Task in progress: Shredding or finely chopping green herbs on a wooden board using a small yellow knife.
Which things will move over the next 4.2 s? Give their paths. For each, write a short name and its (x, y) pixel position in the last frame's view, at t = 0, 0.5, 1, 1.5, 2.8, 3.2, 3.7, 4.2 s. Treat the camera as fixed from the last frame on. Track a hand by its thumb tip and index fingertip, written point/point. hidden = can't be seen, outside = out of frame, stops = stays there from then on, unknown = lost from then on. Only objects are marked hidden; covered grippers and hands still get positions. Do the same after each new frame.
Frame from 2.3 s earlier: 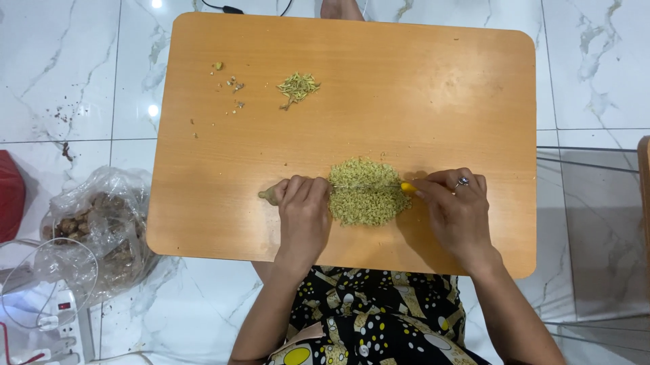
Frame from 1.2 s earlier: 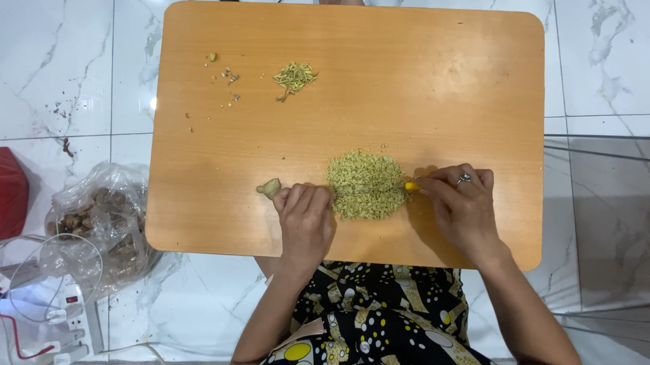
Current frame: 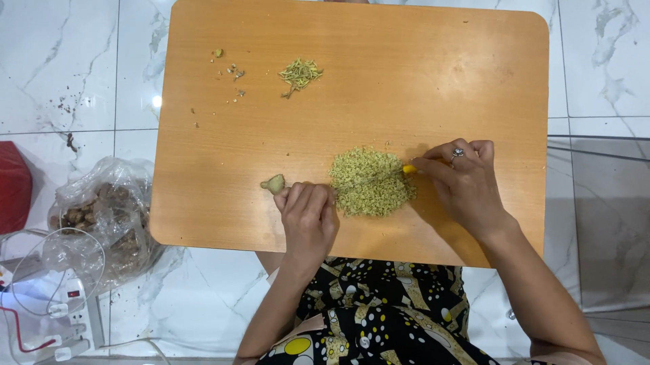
left hand: (325, 193)/(335, 202) (322, 192)/(332, 199) (321, 191)/(328, 202) (322, 192)/(326, 204) (318, 194)/(325, 204) (320, 191)/(328, 198) (318, 191)/(328, 199) (316, 170)/(324, 180)
right hand: (424, 163)/(417, 169) (418, 158)/(416, 162) (417, 161)/(414, 164) (416, 168)/(410, 167) (419, 160)/(414, 162) (412, 152)/(409, 155) (408, 157)/(409, 159) (422, 189)/(419, 187)

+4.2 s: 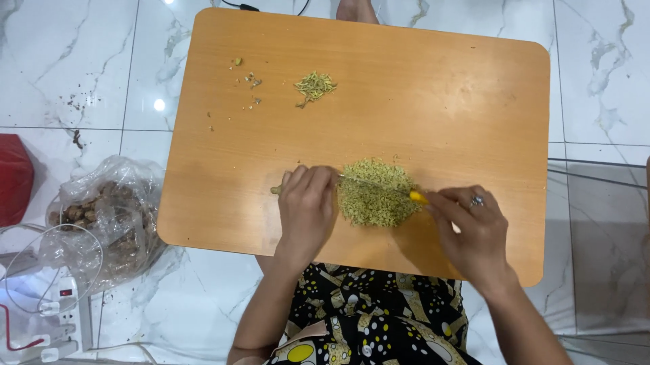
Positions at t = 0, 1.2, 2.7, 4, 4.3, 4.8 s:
small knife with yellow handle: (400, 192) (394, 207) (393, 207) (397, 207) (394, 208) (390, 208)
left hand: (328, 176)/(336, 186) (335, 199)/(349, 169) (341, 192)/(351, 165) (332, 201)/(352, 167) (333, 201)/(349, 169) (336, 191)/(348, 168)
right hand: (429, 200)/(426, 198) (428, 232)/(410, 214) (426, 239)/(410, 219) (424, 236)/(413, 215) (421, 236)/(409, 216) (416, 233)/(410, 215)

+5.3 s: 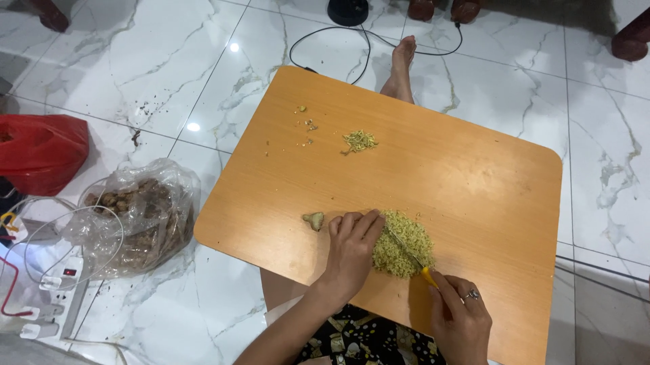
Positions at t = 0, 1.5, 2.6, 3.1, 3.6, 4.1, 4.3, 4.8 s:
small knife with yellow handle: (416, 263) (423, 261) (394, 282) (395, 277) (406, 269) (412, 268) (414, 266) (417, 267)
left hand: (365, 236)/(383, 216) (368, 219)/(380, 204) (348, 246)/(359, 236) (349, 247)/(360, 234) (356, 241)/(370, 226) (363, 237)/(376, 226) stops
right hand: (436, 292)/(432, 272) (438, 292)/(441, 275) (415, 307)/(411, 291) (418, 306)/(414, 288) (428, 296)/(427, 281) (433, 296)/(434, 282) (435, 296)/(438, 282) (439, 296)/(439, 282)

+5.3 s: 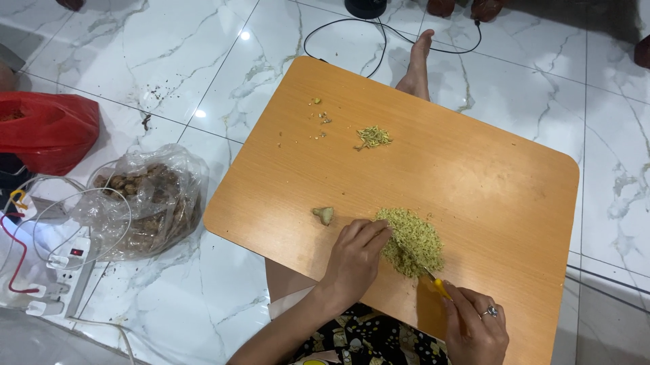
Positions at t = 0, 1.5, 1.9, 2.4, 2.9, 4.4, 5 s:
small knife with yellow handle: (427, 272) (450, 258) (446, 256) (450, 258) (450, 256) (446, 257) (443, 247)
left hand: (378, 243)/(391, 227) (383, 251)/(396, 253) (385, 251)/(396, 254) (386, 248)/(396, 251) (384, 248)/(396, 252) (381, 245)/(395, 247) (378, 243)/(392, 243)
right hand: (446, 304)/(447, 288) (485, 263)/(470, 262) (481, 260)/(464, 261) (482, 265)/(463, 263) (484, 262)/(466, 261) (480, 266)/(461, 263) (478, 253)/(459, 249)

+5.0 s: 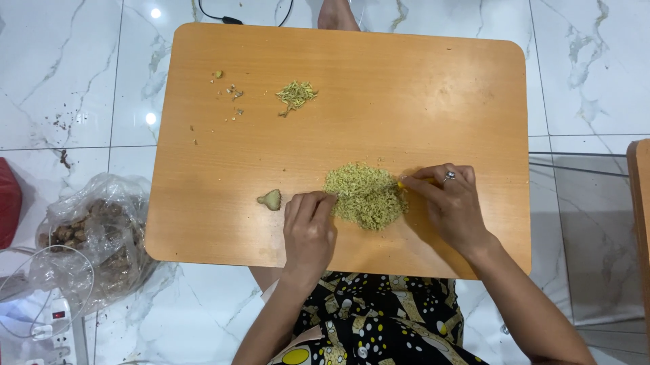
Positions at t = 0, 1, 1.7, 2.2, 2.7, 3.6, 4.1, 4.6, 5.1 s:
small knife with yellow handle: (388, 188) (384, 183) (387, 183) (386, 179) (397, 184) (400, 193) (429, 208) (419, 214) (404, 210)
left hand: (323, 205)/(336, 200) (317, 200)/(329, 192) (315, 201)/(331, 197) (316, 201)/(332, 195) (324, 203)/(341, 198) (327, 202)/(344, 201) (389, 156)/(399, 158) (387, 161)/(391, 164) (351, 160)/(358, 168)
right hand: (423, 182)/(405, 184) (415, 180)/(398, 180) (412, 186)/(404, 180) (413, 172)/(399, 174) (435, 179)/(415, 178) (438, 193)/(419, 192) (449, 231)/(445, 217) (434, 239)/(430, 227) (422, 229)/(420, 220)

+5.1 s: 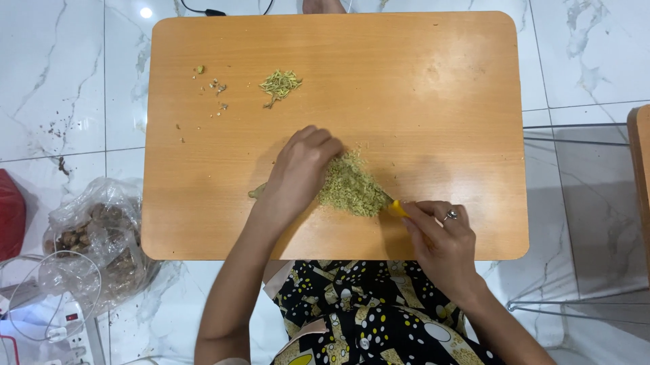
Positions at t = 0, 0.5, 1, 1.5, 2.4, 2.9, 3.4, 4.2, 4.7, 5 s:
small knife with yellow handle: (387, 197) (366, 190) (365, 174) (362, 176) (358, 174) (358, 176) (353, 164) (357, 170) (357, 168) (357, 177)
left hand: (329, 150)/(338, 157) (298, 193)/(312, 192) (295, 196)/(311, 192) (295, 198)/(308, 194) (290, 195)/(302, 186) (290, 198)/(301, 191) (289, 195)/(299, 184) (294, 198)/(303, 193) (292, 198)/(300, 195) (300, 208)/(307, 207)
right hand: (407, 214)/(403, 206) (396, 187)/(385, 191) (395, 168)/(385, 171) (391, 167)/(381, 172) (387, 167)/(373, 169) (390, 168)/(377, 171) (377, 154)/(368, 157) (377, 157)/(371, 161) (378, 160)/(372, 160) (377, 164)/(375, 167)

